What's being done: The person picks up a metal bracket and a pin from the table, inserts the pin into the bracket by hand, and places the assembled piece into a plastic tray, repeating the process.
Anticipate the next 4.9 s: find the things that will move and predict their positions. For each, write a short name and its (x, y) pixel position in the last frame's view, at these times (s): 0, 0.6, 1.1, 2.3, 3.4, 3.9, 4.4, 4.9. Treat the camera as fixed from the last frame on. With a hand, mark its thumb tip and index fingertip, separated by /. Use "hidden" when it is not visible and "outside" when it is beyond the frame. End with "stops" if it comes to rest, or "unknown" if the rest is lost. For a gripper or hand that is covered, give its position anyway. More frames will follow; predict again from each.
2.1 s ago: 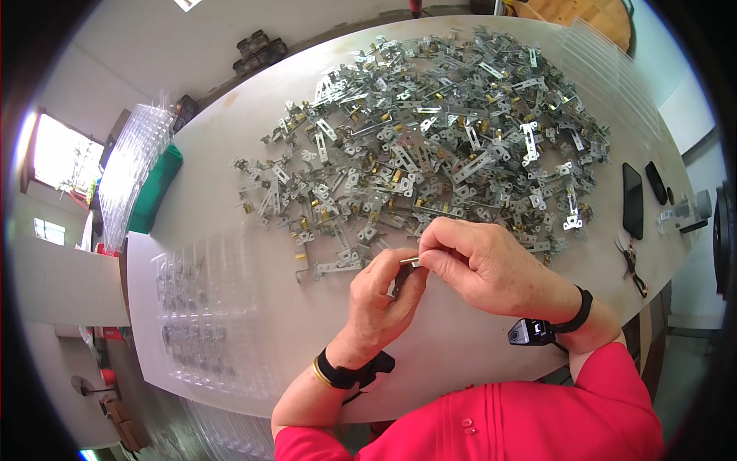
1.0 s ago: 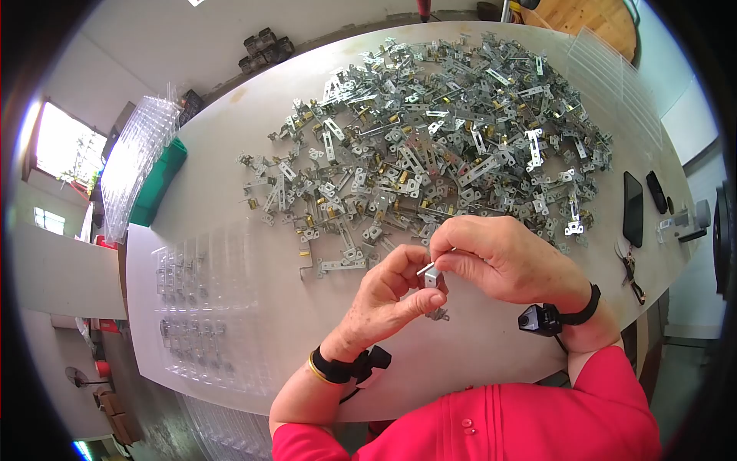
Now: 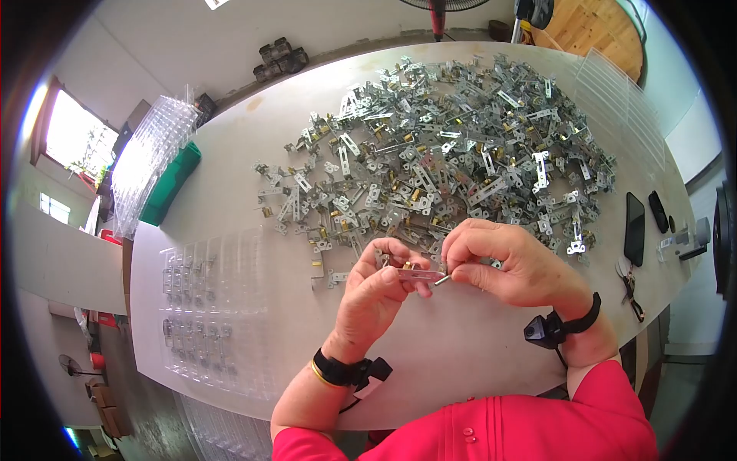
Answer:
thin metal pin: (443, 279) (457, 273) (440, 252) (458, 241) (383, 374) (386, 378) (390, 378) (401, 386)
slotted metal bracket: (417, 273) (442, 284) (421, 252) (445, 274) (203, 282) (213, 274) (221, 278) (221, 278)
slotted metal bracket: (339, 278) (339, 278) (339, 278) (339, 278) (339, 278) (339, 278) (339, 278) (385, 284)
left hand: (389, 266)/(397, 248) (418, 282)/(417, 278) (412, 268)/(398, 254) (428, 267)/(432, 262) (204, 286)/(200, 289) (216, 278)/(211, 284) (306, 279)/(298, 265) (357, 289)/(356, 274)
right hand: (460, 278)/(460, 272) (471, 266)/(472, 261) (451, 262)/(457, 255) (473, 233)/(474, 241) (395, 375)/(398, 367) (397, 379)/(402, 371) (403, 379)/(408, 371) (412, 386)/(414, 377)

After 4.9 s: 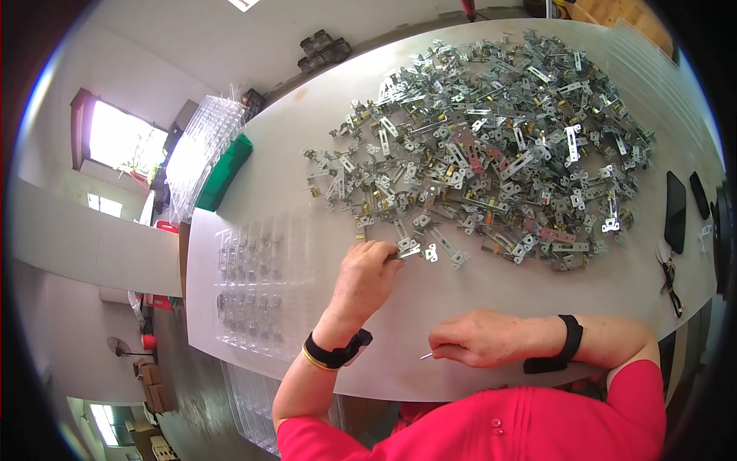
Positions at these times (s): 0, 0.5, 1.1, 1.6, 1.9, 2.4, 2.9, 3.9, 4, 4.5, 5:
thin metal pin: (427, 356) (453, 305) (487, 216) (458, 213) (457, 218) (462, 229) (461, 230) (468, 217) (468, 216) (473, 224) (472, 235)
slotted metal bracket: (410, 250) (428, 267) (479, 249) (443, 243) (445, 240) (452, 232) (451, 245) (444, 235) (445, 235) (457, 236) (476, 245)
left hand: (394, 261)/(393, 246) (424, 269)/(419, 241) (476, 228)/(493, 240) (436, 216)/(452, 227) (443, 220)/(451, 228) (462, 236)/(451, 236) (475, 247)/(458, 242) (442, 228)/(442, 232) (444, 228)/(442, 232) (457, 237)/(452, 238) (472, 252)/(461, 250)
right hand: (438, 357)/(442, 349) (469, 320)/(471, 318) (499, 227)/(499, 227) (471, 212)/(476, 210) (471, 224)/(477, 221) (477, 230)/(477, 209) (478, 234)/(480, 228) (483, 223)/(488, 219) (483, 223)/(488, 217) (486, 225)/(481, 218) (480, 224)/(482, 239)

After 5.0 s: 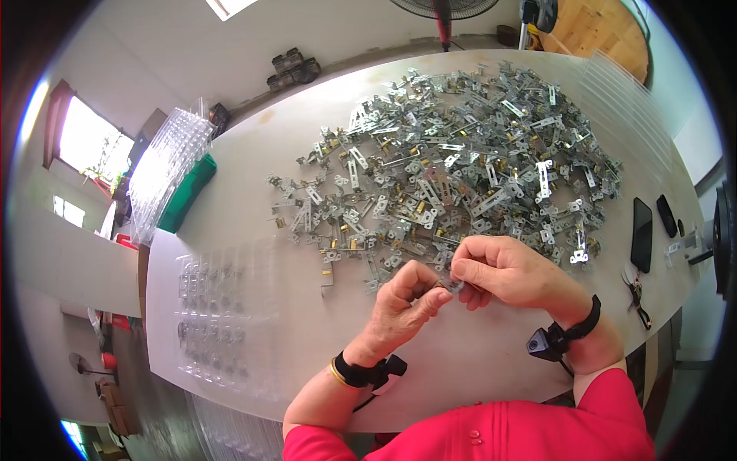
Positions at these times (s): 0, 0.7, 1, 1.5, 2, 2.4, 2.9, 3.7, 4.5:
thin metal pin: (447, 275) (444, 282) (443, 285) (446, 242) (445, 255) (442, 260) (447, 264) (443, 259) (444, 255)
slotted metal bracket: (451, 286) (446, 284) (433, 309) (413, 270) (428, 288) (426, 289) (436, 280) (444, 286) (421, 283)
left hand: (446, 290)/(434, 289) (437, 279)/(433, 285) (418, 268)/(440, 281) (415, 270)/(425, 243) (410, 264)/(434, 267) (414, 264)/(437, 271) (429, 274)/(441, 278) (441, 281)/(444, 286) (407, 262)/(431, 273)
right hand: (456, 265)/(457, 279) (456, 297)/(463, 292) (455, 284)/(464, 283) (462, 233)/(461, 244) (461, 251)/(462, 256) (457, 261)/(458, 262) (461, 266)/(451, 252) (458, 262)/(456, 252) (459, 260)/(455, 253)

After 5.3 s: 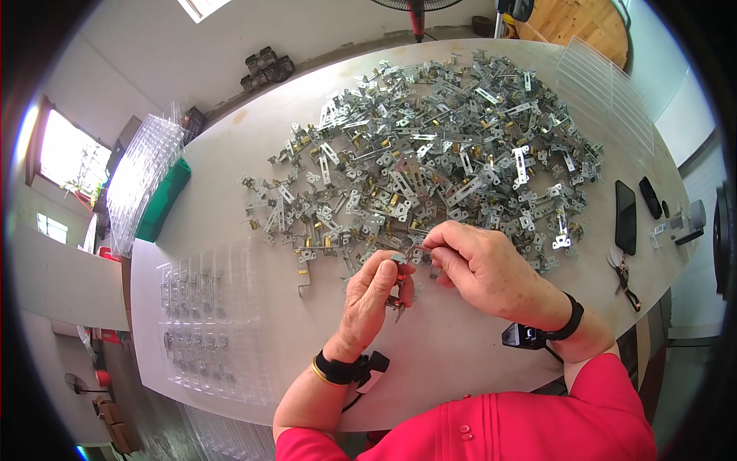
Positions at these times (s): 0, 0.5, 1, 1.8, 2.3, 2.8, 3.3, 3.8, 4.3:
thin metal pin: (420, 249) (423, 255) (416, 265) (419, 265) (429, 259) (450, 229) (431, 268) (414, 279) (417, 252)
slotted metal bracket: (398, 282) (416, 274) (419, 285) (400, 278) (430, 275) (434, 253) (408, 247) (394, 259) (414, 253)
left hand: (386, 260)/(410, 270) (407, 273)/(419, 277) (426, 285)/(425, 286) (383, 255)/(410, 264) (427, 286)/(438, 266) (401, 272)/(415, 245) (388, 259)/(414, 243) (387, 258)/(396, 232) (417, 274)/(407, 243)
right hand: (438, 253)/(435, 246) (442, 252)/(425, 250) (430, 265)/(431, 268) (437, 272)/(433, 268) (445, 259)/(440, 256) (468, 224)/(458, 221) (445, 269)/(442, 261) (434, 285)/(427, 281) (441, 259)/(437, 246)

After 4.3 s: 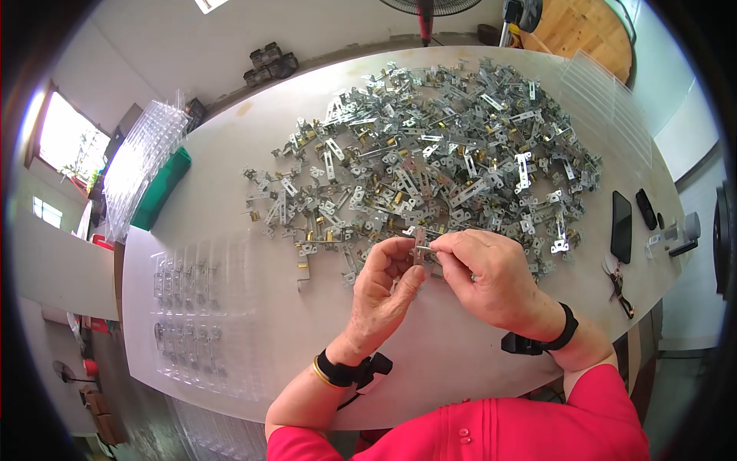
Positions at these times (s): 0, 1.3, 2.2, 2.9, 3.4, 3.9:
thin metal pin: (423, 248) (452, 231) (451, 242) (408, 356) stops
slotted metal bracket: (418, 250) (436, 263) (397, 271) (207, 350) (212, 350) (222, 349)
left hand: (420, 271)/(411, 240) (425, 279)/(422, 257) (398, 270)/(389, 258) (210, 354)/(207, 354) (221, 357)/(216, 357) (228, 353)/(220, 355)
right hand: (446, 256)/(443, 243) (471, 230)/(472, 226) (470, 238)/(465, 240) (419, 352)/(421, 352) stops

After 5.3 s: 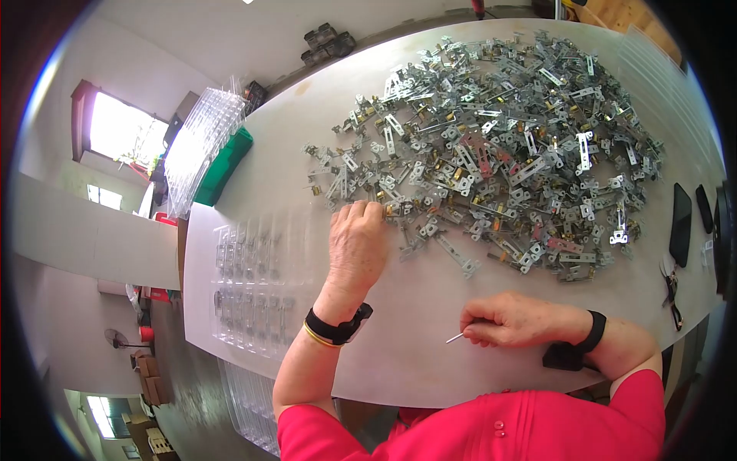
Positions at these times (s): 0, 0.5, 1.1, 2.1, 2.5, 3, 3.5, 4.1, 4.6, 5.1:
thin metal pin: (455, 338) (454, 337) (455, 337) (455, 337) (459, 320) (504, 236) (442, 394) (417, 424) (438, 338) (495, 208)
slotted metal bracket: (389, 211) (398, 202) (380, 202) (390, 182) (448, 210) (476, 254) (436, 206) (452, 223) (466, 242) (475, 242)
left hand: (379, 224)/(380, 211) (396, 215)/(394, 205) (377, 203)/(375, 195) (384, 194)/(388, 192) (445, 225)/(445, 229) (468, 236)/(477, 259) (409, 178)/(439, 209) (430, 194)/(455, 215) (455, 221)/(480, 223) (464, 226)/(486, 213)
right hand: (471, 333)/(469, 333) (470, 334)/(468, 334) (470, 334)/(470, 335) (469, 336)/(470, 334) (478, 320)/(476, 320) (518, 246)/(514, 245) (455, 384)/(451, 380) (424, 416)/(430, 416) (465, 335)/(460, 330) (516, 216)/(521, 212)

